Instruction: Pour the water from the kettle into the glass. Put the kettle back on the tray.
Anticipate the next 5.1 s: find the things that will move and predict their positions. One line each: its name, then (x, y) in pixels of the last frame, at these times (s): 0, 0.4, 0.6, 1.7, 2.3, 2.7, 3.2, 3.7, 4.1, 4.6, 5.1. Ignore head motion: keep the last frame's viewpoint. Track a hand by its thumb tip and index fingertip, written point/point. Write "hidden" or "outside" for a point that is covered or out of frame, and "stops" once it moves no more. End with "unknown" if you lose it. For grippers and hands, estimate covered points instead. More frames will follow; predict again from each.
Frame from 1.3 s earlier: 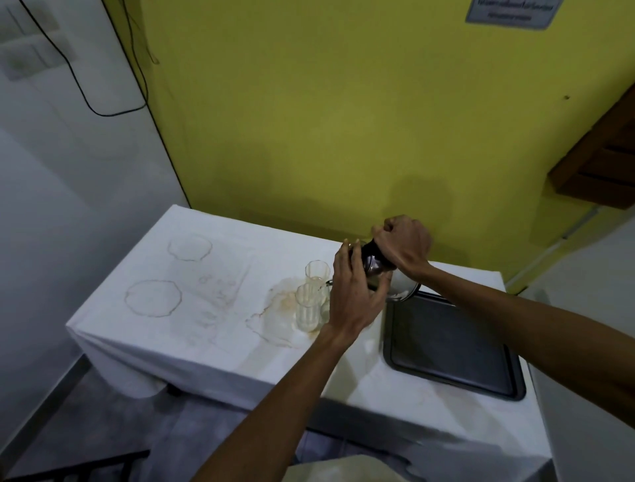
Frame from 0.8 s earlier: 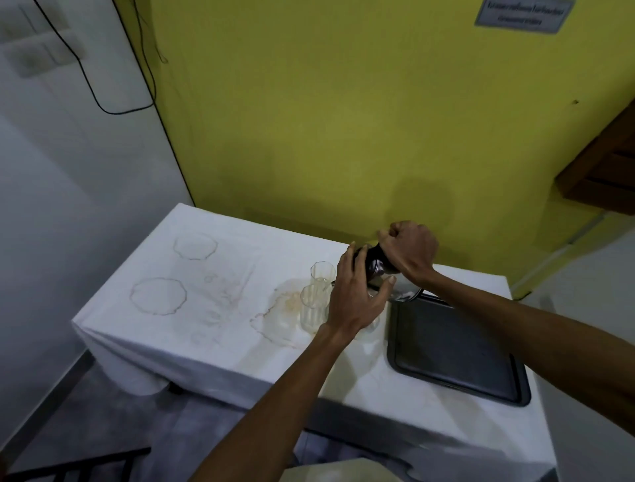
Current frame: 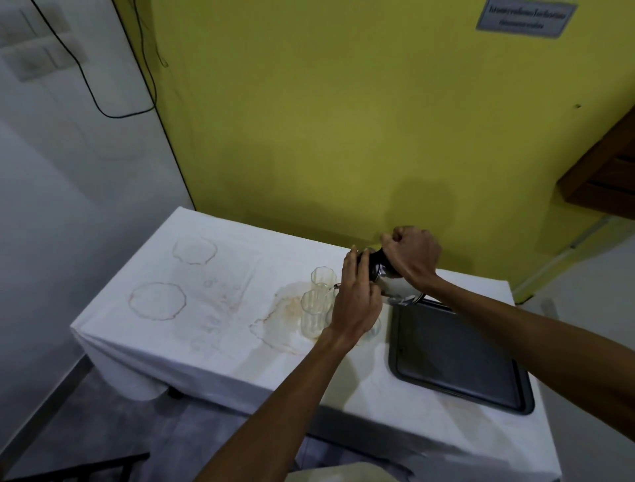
steel gooseneck kettle with black handle: (393, 278) (393, 276) (392, 276) (381, 275) (375, 275) (373, 273) (371, 271) (371, 269) (368, 269) (366, 269) (376, 275)
left hand: (369, 282)/(365, 251) (366, 276)/(362, 247) (363, 277)/(361, 247) (349, 280)/(348, 247) (345, 287)/(343, 252) (343, 286)/(341, 251) (344, 283)/(340, 251) (345, 283)/(340, 249) (345, 285)/(337, 252) (366, 282)/(334, 255) (375, 282)/(343, 253)
right hand: (390, 237)/(398, 253) (389, 234)/(395, 249) (388, 233)/(396, 249) (375, 231)/(384, 245) (368, 238)/(380, 249) (367, 235)/(378, 246) (362, 235)/(375, 247) (362, 234)/(375, 246) (357, 234)/(370, 247) (354, 233)/(368, 246) (370, 236)/(380, 250)

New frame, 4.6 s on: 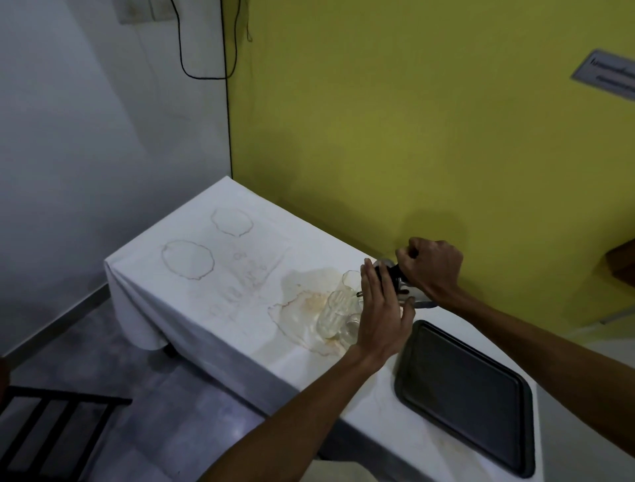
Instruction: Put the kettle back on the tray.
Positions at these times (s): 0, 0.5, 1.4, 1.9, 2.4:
steel gooseneck kettle with black handle: (410, 285) (417, 294) (489, 342) (512, 369) (494, 370)
left hand: (407, 297)/(381, 263) (416, 300)/(390, 264) (498, 341)/(520, 306) (503, 367)/(528, 336) (481, 377)/(503, 350)
right hand: (408, 246)/(417, 263) (421, 254)/(427, 270) (521, 326)/(496, 341) (524, 375)/(506, 375) (496, 380)/(482, 378)

